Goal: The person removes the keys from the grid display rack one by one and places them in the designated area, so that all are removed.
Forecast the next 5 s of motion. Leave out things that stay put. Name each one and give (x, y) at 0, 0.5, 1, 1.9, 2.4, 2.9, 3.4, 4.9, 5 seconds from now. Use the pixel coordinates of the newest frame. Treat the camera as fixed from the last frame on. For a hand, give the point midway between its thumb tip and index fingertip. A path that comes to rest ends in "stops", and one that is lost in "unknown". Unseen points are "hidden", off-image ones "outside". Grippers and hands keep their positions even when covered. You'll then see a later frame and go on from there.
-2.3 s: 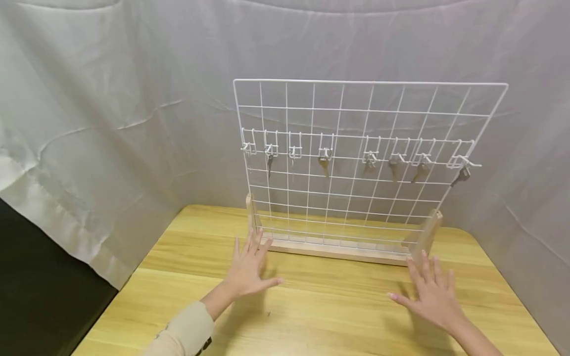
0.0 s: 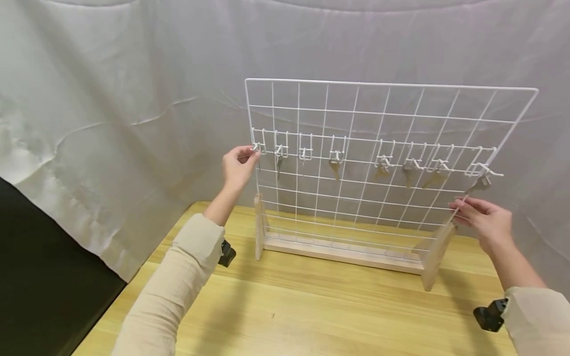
silver key on a ring: (257, 163) (257, 163) (255, 161) (255, 189) (258, 222) (264, 255) (264, 280) (263, 291) (263, 291)
left hand: (259, 151) (256, 151) (250, 152) (255, 177) (257, 212) (263, 244) (265, 269) (266, 280) (266, 280)

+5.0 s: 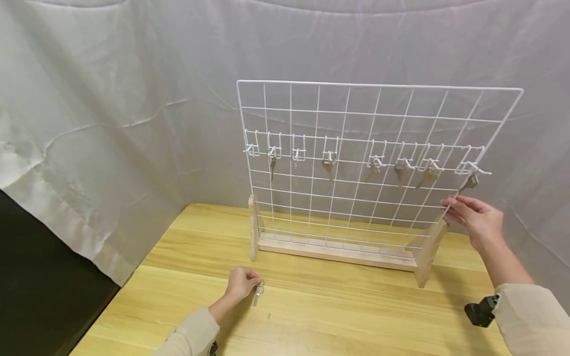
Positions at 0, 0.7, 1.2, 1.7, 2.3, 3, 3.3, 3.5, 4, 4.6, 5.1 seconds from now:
silver key on a ring: (273, 164) (273, 164) (273, 164) (273, 164) (273, 164) (271, 167) (270, 169) (268, 169) (270, 192) (277, 238) (280, 273)
left hand: (261, 281) (259, 253) (261, 209) (259, 170) (271, 157) (270, 157) (267, 158) (264, 158) (266, 183) (275, 229) (278, 261)

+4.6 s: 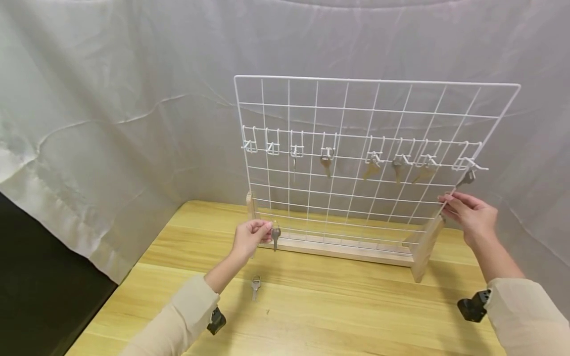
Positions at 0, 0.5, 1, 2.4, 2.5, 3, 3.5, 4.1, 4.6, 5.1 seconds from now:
silver key on a ring: (275, 235) (278, 270) (276, 285) (280, 289) stops
left hand: (273, 226) (276, 258) (277, 274) (280, 280) (280, 279) (280, 269) (280, 225) (284, 177) (293, 158) (295, 156)

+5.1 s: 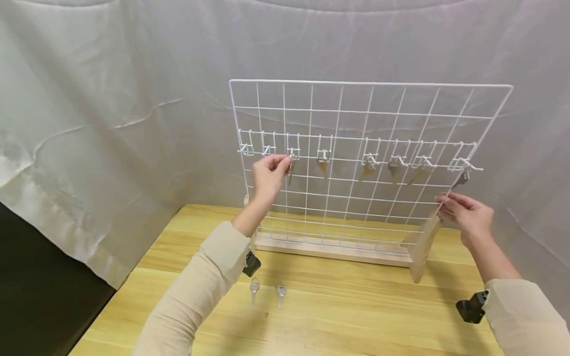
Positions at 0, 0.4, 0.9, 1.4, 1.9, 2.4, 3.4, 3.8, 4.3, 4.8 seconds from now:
silver key on a ring: (291, 168) (291, 171) (291, 172) (292, 182) (296, 222) (299, 250) (303, 297) (303, 298) stops
left hand: (292, 158) (292, 159) (289, 161) (292, 171) (295, 212) (297, 239) (302, 285) stops

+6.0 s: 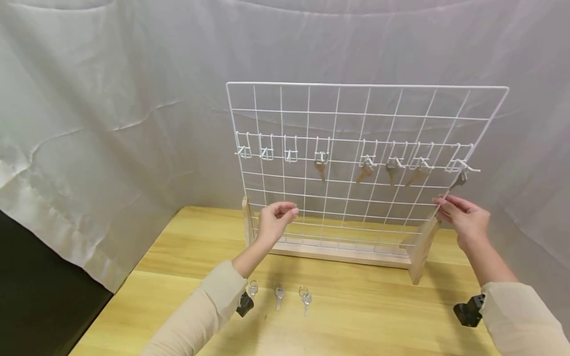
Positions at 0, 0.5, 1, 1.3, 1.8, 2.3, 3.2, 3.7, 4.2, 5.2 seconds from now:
silver key on a ring: (321, 167) (321, 167) (321, 167) (320, 169) (321, 171) (320, 177) (321, 182) (327, 208) (330, 259) (329, 308)
left hand: (299, 208) (310, 176) (317, 160) (320, 160) (321, 161) (321, 165) (319, 172) (326, 200) (330, 248) (328, 298)

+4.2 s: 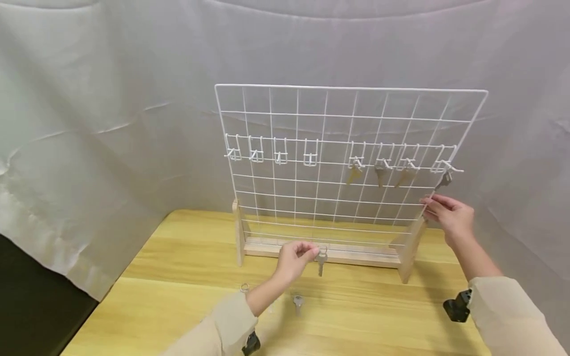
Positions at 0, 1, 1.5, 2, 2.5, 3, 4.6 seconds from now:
silver key on a ring: (322, 260) (320, 309) (319, 306) stops
left hand: (321, 250) (320, 300) (320, 297) (318, 295) (303, 250) (268, 195) (239, 173)
right hand: (431, 197) (428, 197) (429, 197) (429, 197) (429, 198) (428, 197) (426, 212)

